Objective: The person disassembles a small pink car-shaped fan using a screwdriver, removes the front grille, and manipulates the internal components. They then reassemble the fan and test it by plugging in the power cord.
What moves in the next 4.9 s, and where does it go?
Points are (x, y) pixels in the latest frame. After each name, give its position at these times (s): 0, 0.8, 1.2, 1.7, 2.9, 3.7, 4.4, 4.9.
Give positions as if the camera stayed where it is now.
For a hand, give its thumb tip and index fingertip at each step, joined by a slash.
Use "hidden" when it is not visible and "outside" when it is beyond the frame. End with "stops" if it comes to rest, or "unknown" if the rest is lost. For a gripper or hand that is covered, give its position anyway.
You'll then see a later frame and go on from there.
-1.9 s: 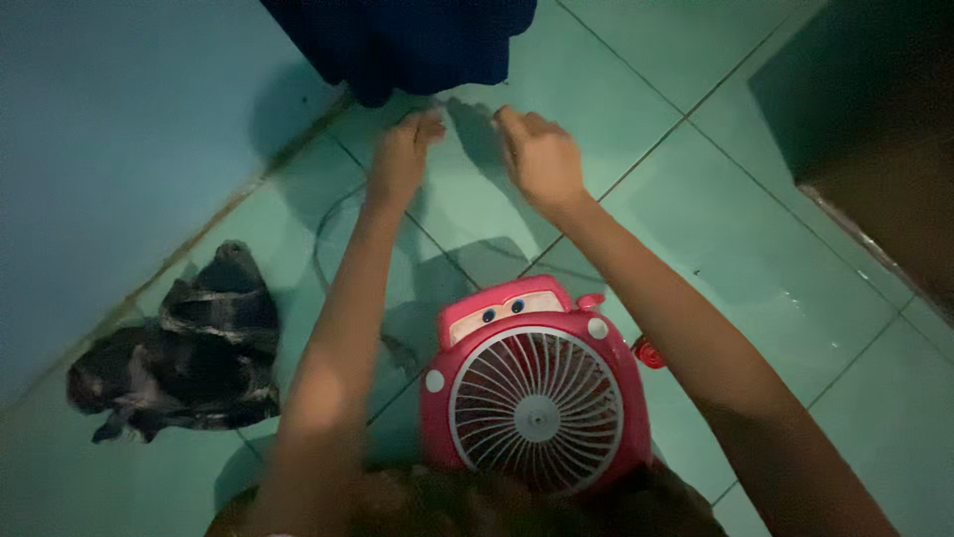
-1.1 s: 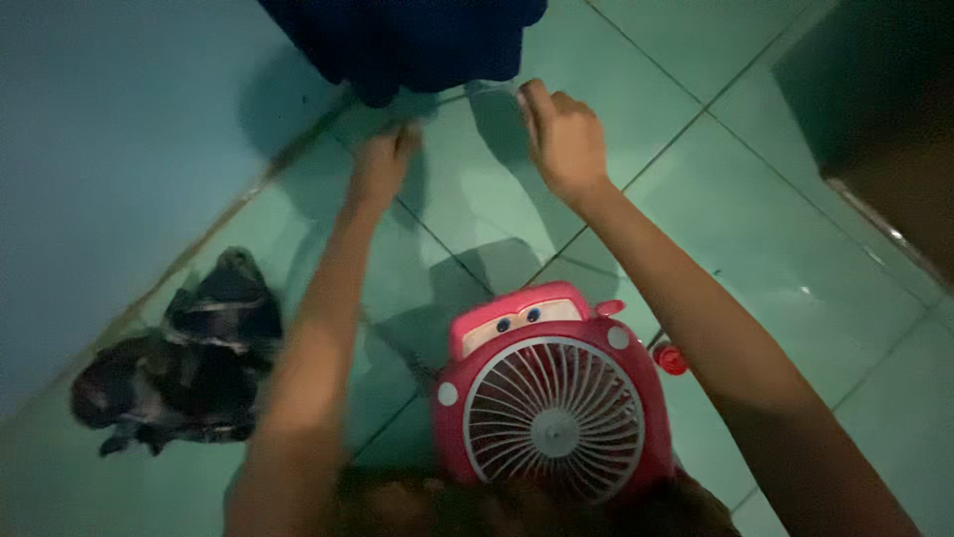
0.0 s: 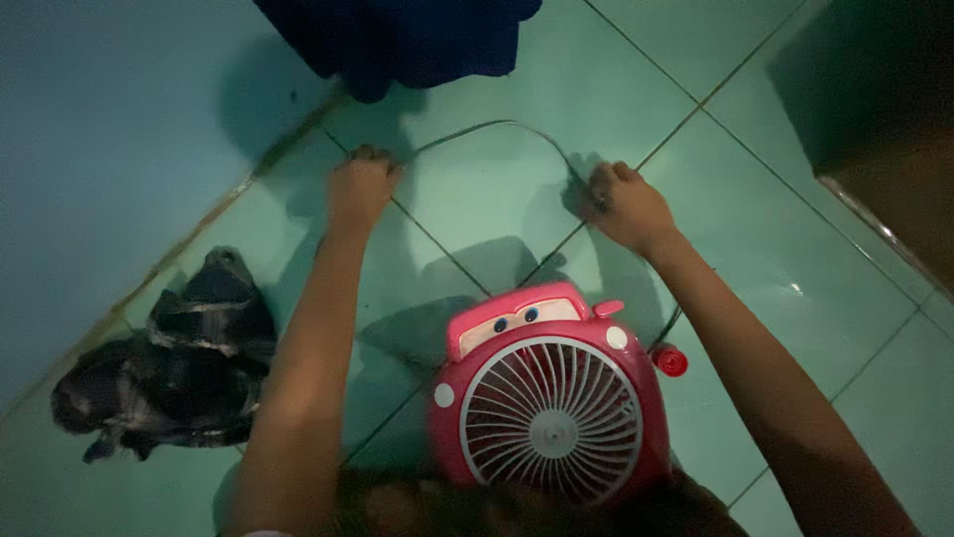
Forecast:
grey power cord: (486, 124) (479, 119) (472, 111) (481, 108) (479, 112) (465, 132) stops
left hand: (394, 169)/(377, 167) (345, 154)/(342, 160) (319, 205)/(315, 204) (362, 243)/(341, 245) (330, 220)/(327, 206) (381, 278)/(374, 275) (652, 486)/(642, 435) outside
right hand: (582, 210)/(597, 178) (614, 194)/(630, 198) (598, 185)/(609, 188) (609, 239)/(633, 229) (634, 259)/(656, 237) (726, 307)/(723, 321) (782, 343)/(729, 353) (837, 371)/(763, 356)

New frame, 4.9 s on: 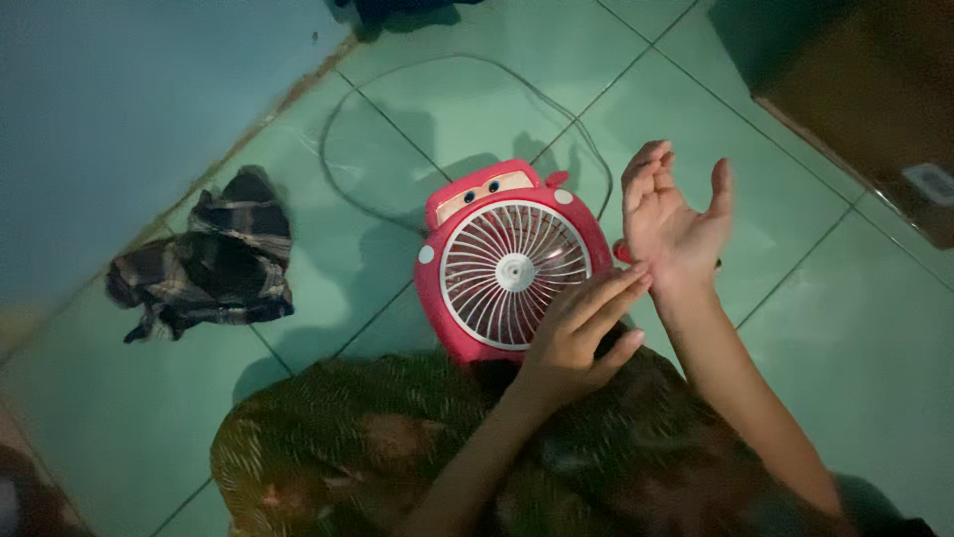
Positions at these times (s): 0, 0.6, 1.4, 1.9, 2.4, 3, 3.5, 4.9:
red round fan knob: (622, 252) hidden hidden hidden hidden hidden hidden (539, 256)
left hand: (640, 335)/(642, 279) (605, 302)/(610, 254) (609, 319)/(619, 300) (608, 311)/(600, 272) (623, 325)/(607, 304) (616, 309)/(604, 280) (599, 306)/(599, 294) (530, 298)/(511, 230)
right hand: (732, 160)/(674, 154) (704, 170)/(644, 176) (702, 174)/(645, 178) (721, 171)/(651, 183) (731, 167)/(649, 173) (734, 167)/(649, 177) (715, 172)/(651, 178) (544, 282)/(540, 229)

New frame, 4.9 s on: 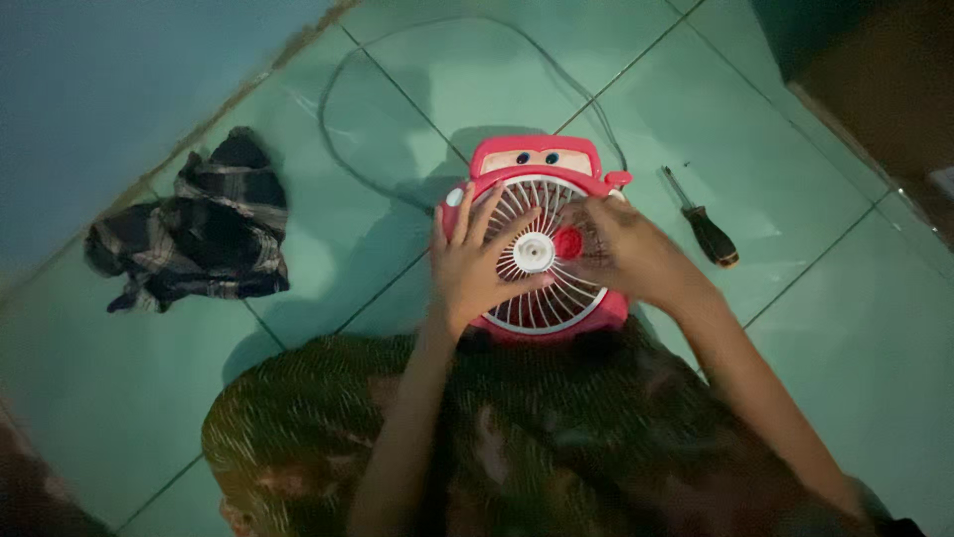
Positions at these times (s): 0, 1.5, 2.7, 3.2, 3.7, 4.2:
red round fan knob: (568, 242) (534, 255) stops
left hand: (550, 284)/(535, 213) (500, 238)/(501, 215) (518, 239)/(499, 208) stops
right hand: (568, 268)/(569, 213) (541, 277)/(534, 251) (534, 272)/(531, 249) (542, 283)/(537, 254) (533, 273)/(537, 245) (539, 274)/(539, 244)

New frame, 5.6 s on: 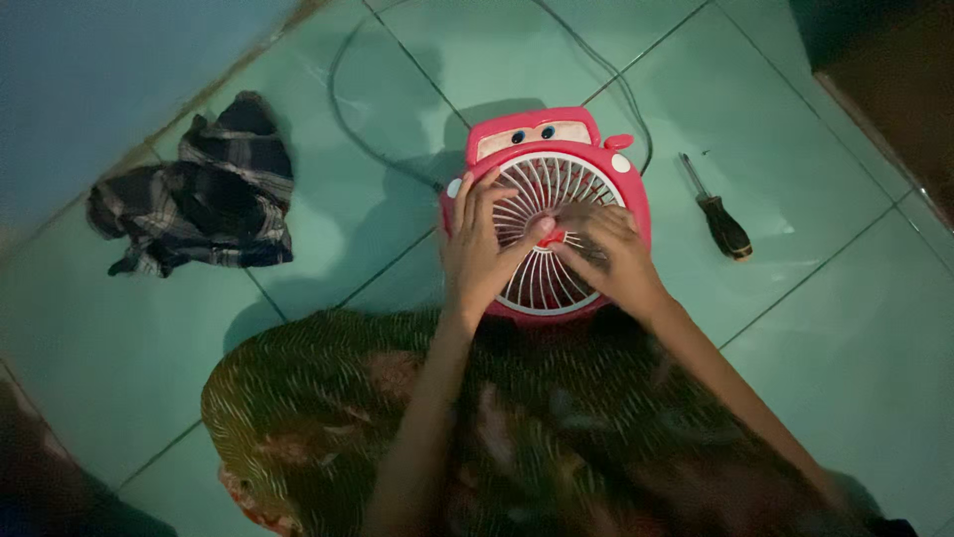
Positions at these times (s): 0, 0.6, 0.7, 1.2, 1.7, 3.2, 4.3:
left hand: (550, 225)/(511, 193) (553, 230)/(506, 181) (549, 229)/(494, 174) (556, 233)/(481, 153) (563, 235)/(518, 149) (538, 222)/(494, 190) (516, 225)/(516, 191)
right hand: (557, 251)/(561, 227) (559, 266)/(564, 244) (564, 269)/(570, 244) (588, 259)/(602, 241) (582, 281)/(595, 232) (550, 264)/(552, 217) (553, 255)/(538, 212)

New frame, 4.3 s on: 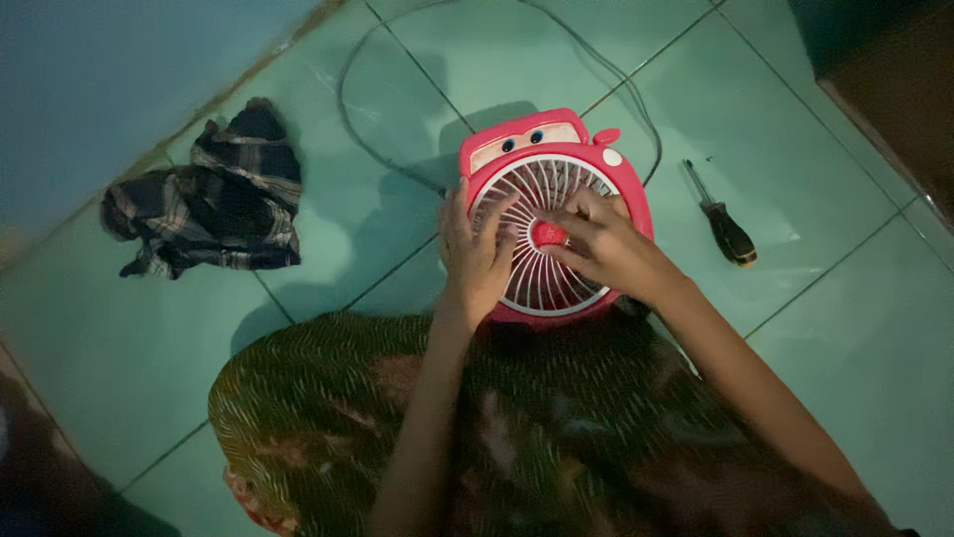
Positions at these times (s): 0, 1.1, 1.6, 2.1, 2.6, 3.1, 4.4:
pink car-shaped fan: (547, 221) (547, 228) (536, 230) (543, 224) (541, 218) (535, 226) (528, 211)
red round fan knob: (549, 234) (539, 239) (527, 243) (541, 233) (541, 236) (526, 238) (526, 222)
left hand: (514, 228)/(514, 195) (489, 226)/(473, 212) (482, 180)/(466, 157) (469, 229)/(441, 221) (462, 205)/(438, 190) (472, 175)/(453, 143) (454, 212)/(426, 206)
right hand: (551, 257)/(535, 215) (534, 265)/(548, 216) (522, 263)/(540, 226) (538, 246)/(560, 224) (537, 260)/(545, 213) (532, 259)/(542, 222) (524, 240)/(542, 211)

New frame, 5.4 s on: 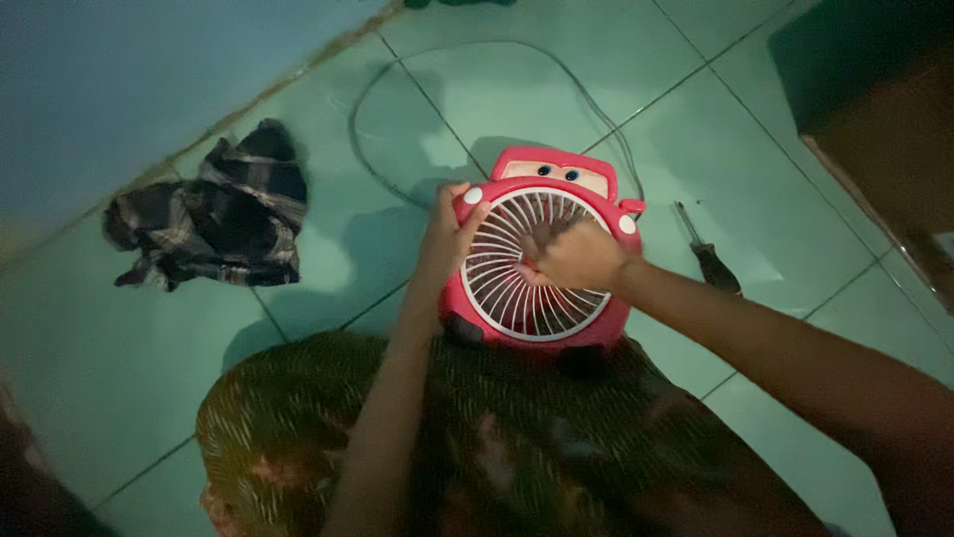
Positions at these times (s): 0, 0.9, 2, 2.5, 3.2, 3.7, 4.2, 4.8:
left hand: (484, 207)/(464, 189) (473, 243)/(445, 235) (477, 278)/(441, 272) (470, 264)/(430, 261) (523, 242)/(523, 203) (526, 243)/(517, 201) (529, 247)/(511, 205) (520, 239)/(499, 198)
right hand: (520, 269)/(542, 243) (549, 284)/(555, 251) (533, 261)/(553, 237) (531, 257)/(553, 236) (527, 271)/(550, 250) stops

